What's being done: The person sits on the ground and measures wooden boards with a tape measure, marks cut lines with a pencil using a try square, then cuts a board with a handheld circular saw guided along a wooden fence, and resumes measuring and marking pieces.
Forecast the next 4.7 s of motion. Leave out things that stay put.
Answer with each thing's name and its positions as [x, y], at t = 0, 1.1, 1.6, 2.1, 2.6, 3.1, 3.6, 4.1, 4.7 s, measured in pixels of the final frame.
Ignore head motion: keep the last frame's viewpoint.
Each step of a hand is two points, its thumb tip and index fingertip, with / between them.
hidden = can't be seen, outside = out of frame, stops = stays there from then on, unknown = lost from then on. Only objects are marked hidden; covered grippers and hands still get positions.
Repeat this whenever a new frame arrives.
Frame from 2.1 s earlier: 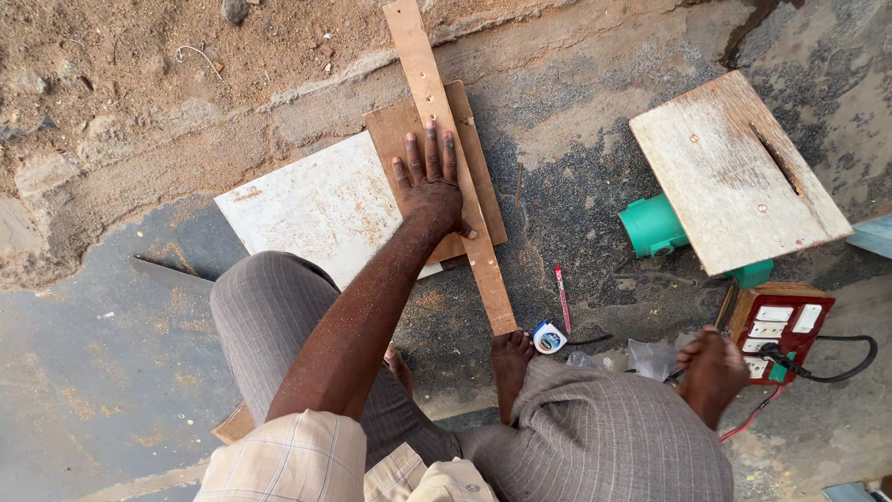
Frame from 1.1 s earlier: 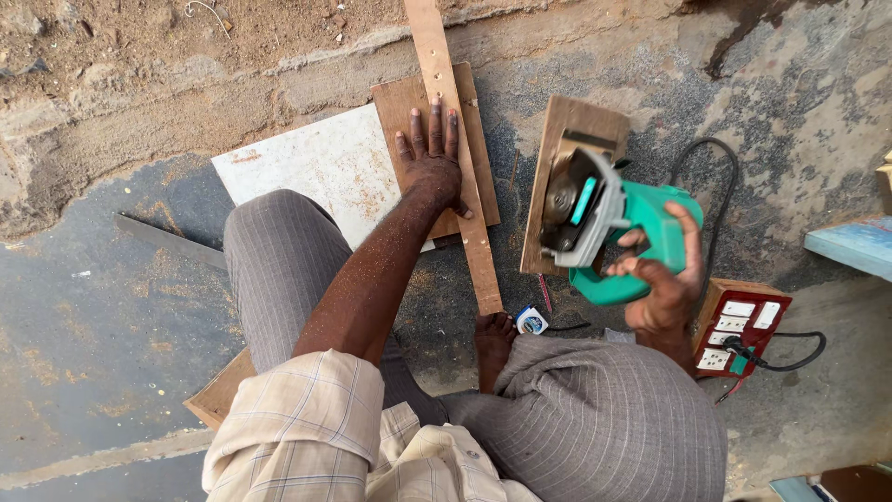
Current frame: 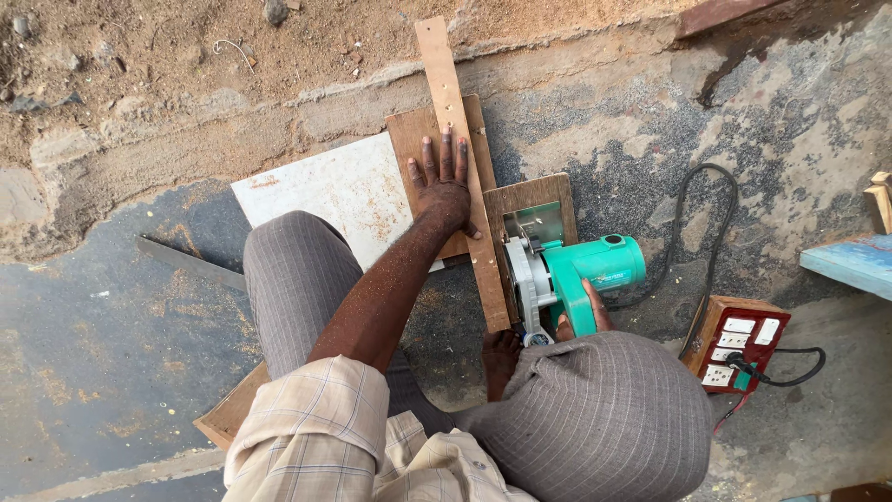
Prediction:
green circular saw with plywood base: [557, 268] [531, 107] [519, 36] [644, 169] [682, 180] [690, 203] stops
long wooden fence strip: [463, 176] [463, 176] [463, 176] [462, 190] [309, 211] stops
rectangular plywood board with writing: [443, 177] [443, 177] [443, 177] [443, 177] [443, 177] [471, 190] [443, 240] [324, 289] [161, 354]
left hand: [480, 240]/[460, 134] [487, 237]/[458, 137] [482, 226]/[446, 125] [470, 166]/[441, 114] [462, 165]/[391, 143] [502, 206]/[424, 178] [350, 183]/[338, 168] [265, 327]/[262, 311] [123, 376]/[106, 378]
right hand: [563, 317]/[568, 288] [540, 150]/[556, 102] [524, 50]/outside [710, 202]/[700, 187] [706, 214]/[679, 204] [525, 281]/[560, 235] [504, 266]/[521, 246] [422, 279]/[429, 258] [436, 277]/[440, 262]

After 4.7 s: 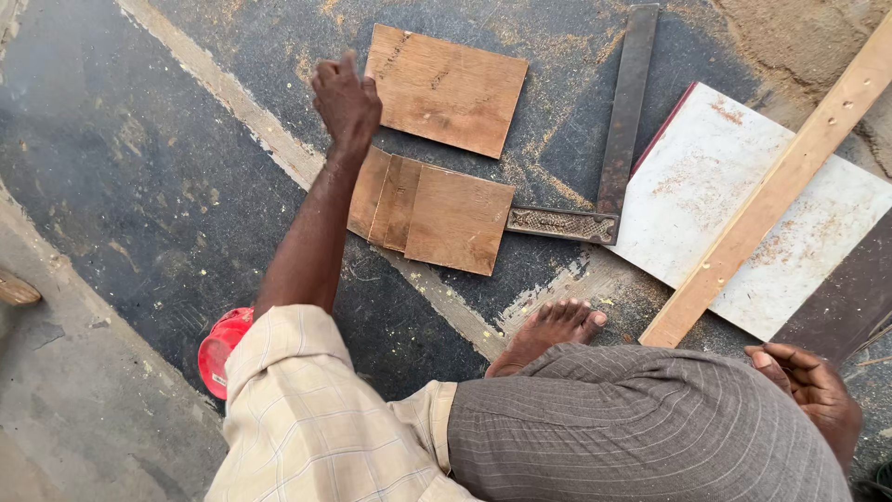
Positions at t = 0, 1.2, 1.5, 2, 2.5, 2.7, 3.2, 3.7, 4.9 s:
long wooden fence strip: [783, 179] [783, 179] [783, 179] [783, 179] [783, 179] [777, 222] [752, 166] [744, 182] [744, 182]
square plywood piece: [459, 220] [465, 221] [464, 221] [806, 286] [823, 341] [787, 325] [757, 307] [757, 307] [753, 294]
blue and white tape measure: [708, 482] [708, 482] [708, 482] [708, 482] [708, 482] [708, 482] [699, 476] [738, 404] [668, 313]
left hand: [370, 75]/[356, 58] [439, 269]/[499, 196] [442, 278]/[505, 207] [694, 268]/[784, 247] [683, 346]/[695, 315] [652, 302]/[684, 270] [654, 257]/[681, 229] [695, 382]/[697, 360] [665, 289]/[660, 297]
right hand: [765, 362]/[772, 354] [718, 350]/[723, 331] [712, 351]/[714, 335] [829, 346]/[844, 311] [807, 390]/[822, 393] [772, 374]/[792, 375] [655, 467]/[691, 447] [678, 403]/[714, 388] [754, 368]/[786, 356]

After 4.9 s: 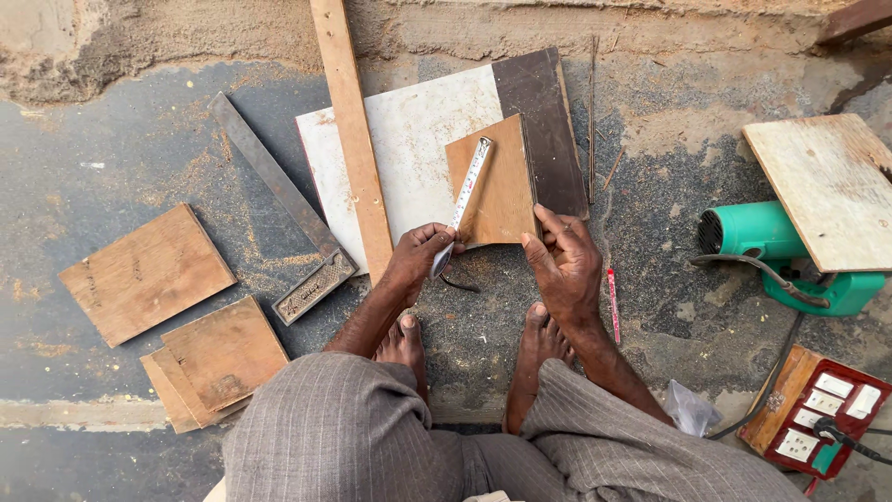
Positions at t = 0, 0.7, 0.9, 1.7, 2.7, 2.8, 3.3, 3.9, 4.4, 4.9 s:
square plywood piece: [492, 184] [510, 194] [514, 194] [527, 164] [505, 152] [504, 149] [504, 193] [518, 193] [536, 169] [541, 156]
blue and white tape measure: [440, 259] [435, 262] [443, 265] [427, 256] [424, 263] [425, 262] [416, 257] [413, 228] [452, 245] [496, 272]
left hand: [450, 230]/[457, 237] [437, 227]/[449, 237] [450, 227]/[461, 239] [428, 220]/[437, 226] [421, 225]/[430, 231] [421, 224]/[431, 229] [413, 219]/[422, 226] [416, 194]/[423, 202] [459, 213]/[463, 225] [492, 245]/[500, 249]
right hand: [526, 244]/[540, 213] [567, 231]/[561, 213] [557, 240]/[552, 224] [539, 204]/[557, 198] [507, 189]/[531, 163] [509, 190]/[531, 161] [538, 160]/[543, 165] [581, 242]/[585, 233] [566, 223]/[588, 199] [489, 277]/[506, 232]

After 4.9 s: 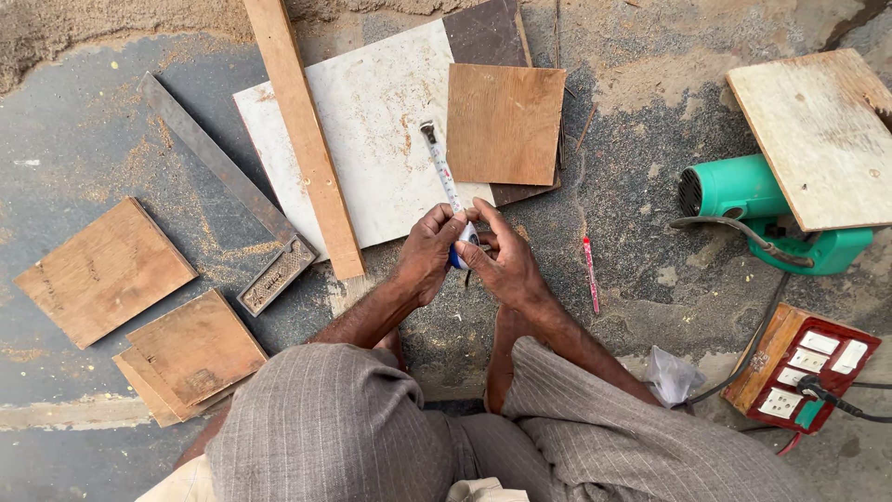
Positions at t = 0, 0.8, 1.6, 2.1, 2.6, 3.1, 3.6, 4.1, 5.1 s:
blue and white tape measure: [463, 247] [586, 185] [583, 172] [582, 172] [564, 168] [564, 168] hidden hidden hidden
red pen: [591, 273] [591, 273] [591, 273] [591, 273] [583, 279] [563, 183] [528, 171] stops
left hand: [462, 216]/[472, 220] [444, 177]/[437, 172] [493, 219]/[495, 179] [513, 241]/[534, 194] [507, 237]/[534, 197] [515, 232]/[542, 187] [514, 231]/[538, 193] stops
right hand: [458, 251]/[477, 201] [564, 189]/[564, 170] [573, 171]/[562, 160] [568, 165]/[565, 156] [578, 284]/[594, 296] [545, 180]/[544, 170] [516, 175]/[516, 163] stops

